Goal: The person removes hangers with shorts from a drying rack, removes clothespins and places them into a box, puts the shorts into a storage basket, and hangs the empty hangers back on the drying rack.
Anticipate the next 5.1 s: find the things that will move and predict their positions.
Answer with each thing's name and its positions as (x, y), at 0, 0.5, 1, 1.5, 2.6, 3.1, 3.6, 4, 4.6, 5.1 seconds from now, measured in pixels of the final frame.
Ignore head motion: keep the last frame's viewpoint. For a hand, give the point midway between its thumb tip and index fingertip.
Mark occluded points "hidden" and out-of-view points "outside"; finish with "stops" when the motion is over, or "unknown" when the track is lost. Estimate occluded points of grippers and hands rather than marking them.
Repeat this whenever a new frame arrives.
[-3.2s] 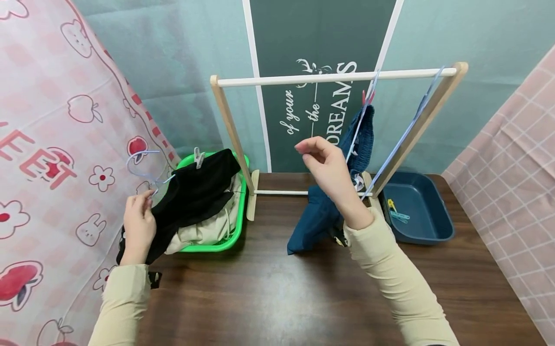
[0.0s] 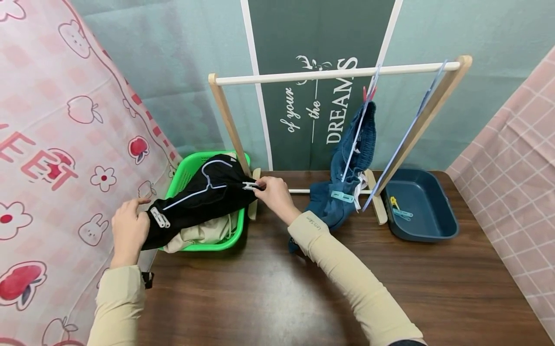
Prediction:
light blue wire hanger: (210, 186) (213, 183) (214, 180) (212, 171) (203, 168) (203, 167) (205, 167) (207, 168) (214, 168) (211, 173)
white clothespin: (251, 185) (253, 185) (257, 188) (272, 172) (360, 91) (451, 113) hidden hidden hidden hidden
white clothespin: (160, 217) (158, 209) (156, 202) (159, 198) (156, 195) (156, 195) (157, 195) (156, 195) (159, 190) (154, 196)
left hand: (145, 206) (151, 207) (150, 201) (153, 198) (151, 200) (151, 201) (151, 201) (152, 201) (154, 198) (149, 204)
right hand: (259, 188) (260, 187) (267, 188) (283, 173) (370, 104) (453, 122) unknown

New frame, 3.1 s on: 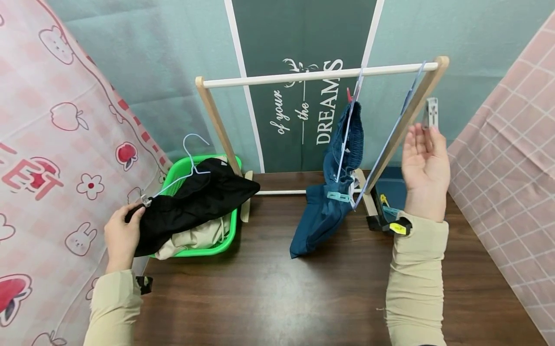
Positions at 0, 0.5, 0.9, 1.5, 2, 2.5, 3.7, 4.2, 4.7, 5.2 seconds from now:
light blue wire hanger: (193, 171) (195, 171) (197, 172) (204, 172) (201, 177) (215, 174) (226, 170) (235, 172) (239, 172) (246, 179)
white clothespin: (432, 112) hidden hidden hidden hidden hidden (387, 217) stops
white clothespin: (145, 201) (147, 200) (145, 200) (148, 195) (143, 201) (155, 193) (170, 187) (183, 183) (192, 181) (200, 186)
left hand: (140, 206) (140, 207) (141, 207) (143, 204) (138, 210) (149, 204) (164, 197) (175, 191) (183, 189) (192, 194)

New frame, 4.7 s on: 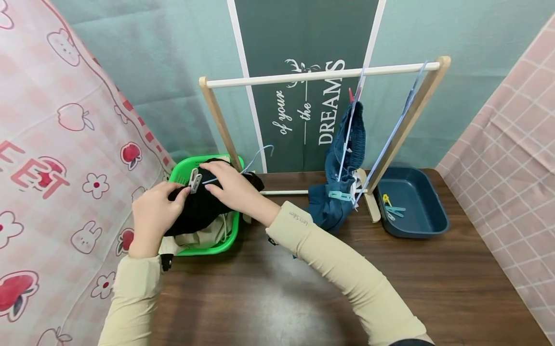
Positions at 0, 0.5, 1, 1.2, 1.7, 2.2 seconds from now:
light blue wire hanger: (242, 172) (248, 178) (250, 180) (250, 180) (241, 176) (238, 175)
white clothespin: (195, 181) (203, 185) (204, 188) (204, 189) (217, 163) (238, 133)
right hand: (206, 175) (204, 182) (208, 189) (210, 189) (229, 162) (253, 131)

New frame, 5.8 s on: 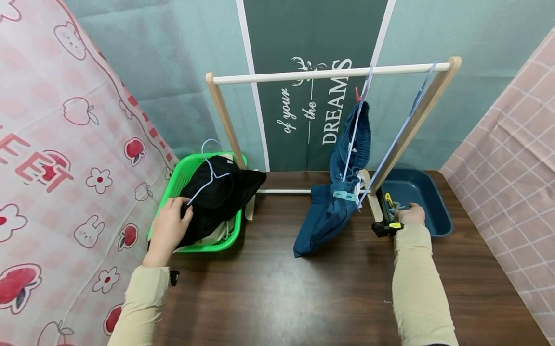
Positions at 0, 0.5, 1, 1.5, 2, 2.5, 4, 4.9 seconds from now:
light blue wire hanger: (213, 177) (216, 178) (213, 176) (212, 174) (210, 174) (217, 179) (186, 185) (199, 186)
left hand: (192, 205) (197, 203) (193, 200) (192, 198) (188, 198) (193, 199) (169, 199) (184, 196)

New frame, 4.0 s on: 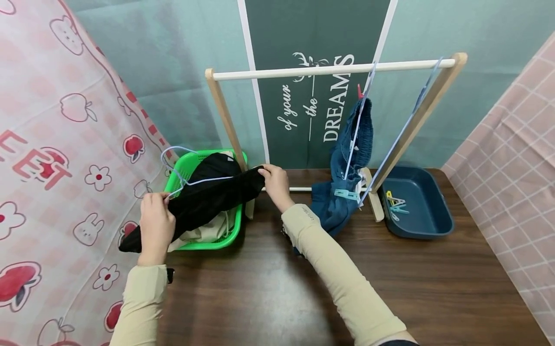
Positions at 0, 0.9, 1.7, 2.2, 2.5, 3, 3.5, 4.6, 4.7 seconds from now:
light blue wire hanger: (186, 183) (199, 184) (190, 181) (171, 181) (162, 184) (148, 189) (155, 181) (176, 155) (174, 151)
left hand: (169, 197) (184, 194) (180, 191) (161, 195) (151, 199) (142, 204) (148, 198) (175, 169) (175, 166)
right hand: (264, 167) (276, 164) (272, 171) (251, 181) (240, 188) (235, 201) (235, 204) (236, 212) (237, 212)

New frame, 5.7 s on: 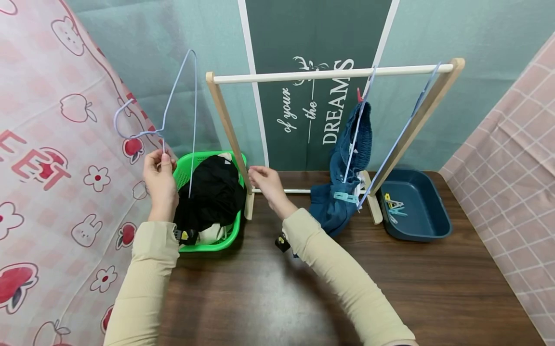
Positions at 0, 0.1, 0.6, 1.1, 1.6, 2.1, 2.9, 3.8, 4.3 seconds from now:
light blue wire hanger: (160, 133) (158, 130) (149, 122) (136, 118) (169, 119) (199, 135) (247, 161) (258, 133) (257, 122)
left hand: (166, 152) (163, 151) (156, 144) (150, 141) (175, 144) (198, 155) (243, 181) (263, 155) (260, 145)
right hand: (253, 169) (254, 163) (269, 135) (339, 102) (444, 86) (450, 101) (434, 102) stops

